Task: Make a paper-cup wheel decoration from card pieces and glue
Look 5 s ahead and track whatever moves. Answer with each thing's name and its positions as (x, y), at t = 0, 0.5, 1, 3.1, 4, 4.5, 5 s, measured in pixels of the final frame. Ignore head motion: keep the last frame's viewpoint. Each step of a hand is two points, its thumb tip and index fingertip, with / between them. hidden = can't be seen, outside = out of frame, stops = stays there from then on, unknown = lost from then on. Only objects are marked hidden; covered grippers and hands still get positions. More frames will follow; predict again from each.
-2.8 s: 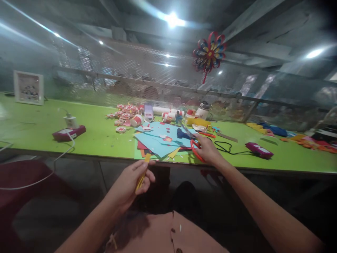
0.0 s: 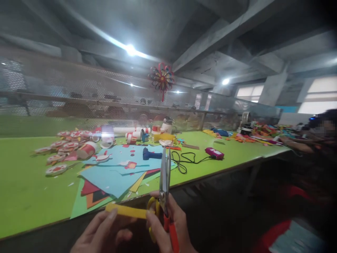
large red-and-yellow-handled scissors: (165, 204) (153, 190) (160, 185) (148, 241) (150, 244) stops
folded yellow card strip: (127, 212) (118, 197) (124, 190) (112, 196) (115, 197) stops
right hand: (148, 214)/(149, 198) (140, 202)/(140, 183) (147, 192)/(147, 178) (145, 251)/(137, 237) (144, 252)/(137, 236) outside/(139, 244) outside/(138, 243)

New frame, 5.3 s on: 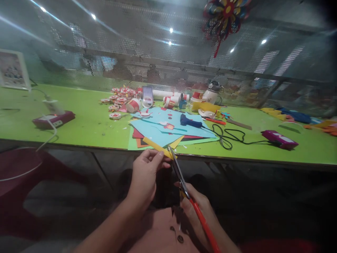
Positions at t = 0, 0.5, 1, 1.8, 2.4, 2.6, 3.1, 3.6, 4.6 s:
left hand: (166, 152)/(162, 156) (166, 152)/(162, 156) (167, 154)/(162, 157) (169, 156)/(166, 163) stops

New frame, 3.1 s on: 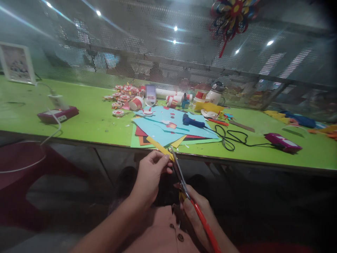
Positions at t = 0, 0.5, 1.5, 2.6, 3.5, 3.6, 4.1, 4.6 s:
folded yellow card strip: (161, 148) (161, 148) (160, 148) (159, 153) stops
right hand: (183, 197)/(174, 188) (182, 197)/(174, 189) (182, 197)/(175, 190) (188, 195)/(172, 193) (190, 192)/(173, 192) (190, 192)/(173, 193) (190, 194)/(174, 195) (189, 195)/(173, 194)

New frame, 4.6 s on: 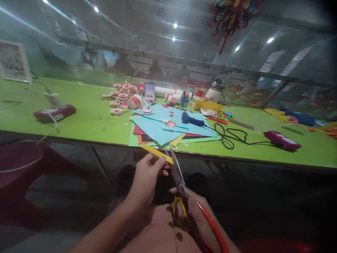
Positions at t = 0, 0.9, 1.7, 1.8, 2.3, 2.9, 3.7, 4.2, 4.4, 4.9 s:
folded yellow card strip: (157, 154) (159, 153) (159, 154) (159, 153) (160, 153) (160, 153) (162, 153) stops
left hand: (168, 157)/(167, 160) (169, 156)/(167, 158) (168, 157)/(167, 161) (168, 157)/(167, 160) (167, 156)/(166, 162) (166, 156)/(164, 163) (165, 154)/(163, 161) (166, 154)/(163, 160) (166, 154)/(163, 159) (171, 161)/(168, 167)

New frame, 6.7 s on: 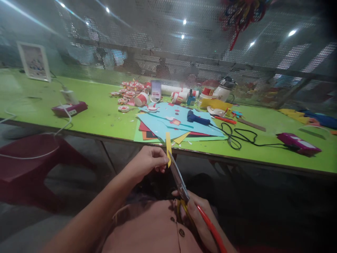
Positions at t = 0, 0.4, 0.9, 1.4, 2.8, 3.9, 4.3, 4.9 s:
left hand: (171, 161)/(169, 165) (168, 161)/(166, 166) (168, 162)/(164, 167) (168, 161)/(165, 165) (168, 162)/(166, 165) (165, 150)/(164, 152) (164, 147)/(162, 155) (165, 146)/(165, 154)
right hand: (187, 197)/(173, 196) (185, 197)/(172, 198) (185, 197)/(173, 199) (185, 198)/(172, 195) (183, 197)/(172, 194) (181, 199)/(173, 195) stops

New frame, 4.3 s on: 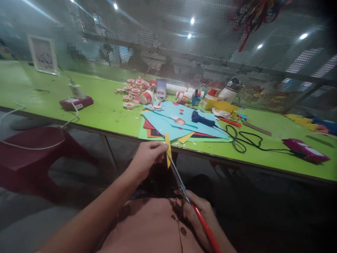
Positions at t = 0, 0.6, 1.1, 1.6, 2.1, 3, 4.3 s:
folded yellow card strip: (168, 150) (169, 150) (169, 150) (168, 151) (169, 152) (170, 153) (174, 156)
left hand: (169, 146)/(167, 153) (170, 145)/(169, 152) (170, 146)/(168, 153) (168, 147)/(167, 154) (170, 148)/(167, 154) (171, 151)/(168, 156) (174, 154)/(171, 159)
right hand: (183, 201)/(174, 196) (185, 200)/(174, 196) (186, 199)/(175, 197) (186, 199)/(174, 197) (186, 199)/(175, 196) (196, 199)/(175, 197) (188, 199)/(175, 194)

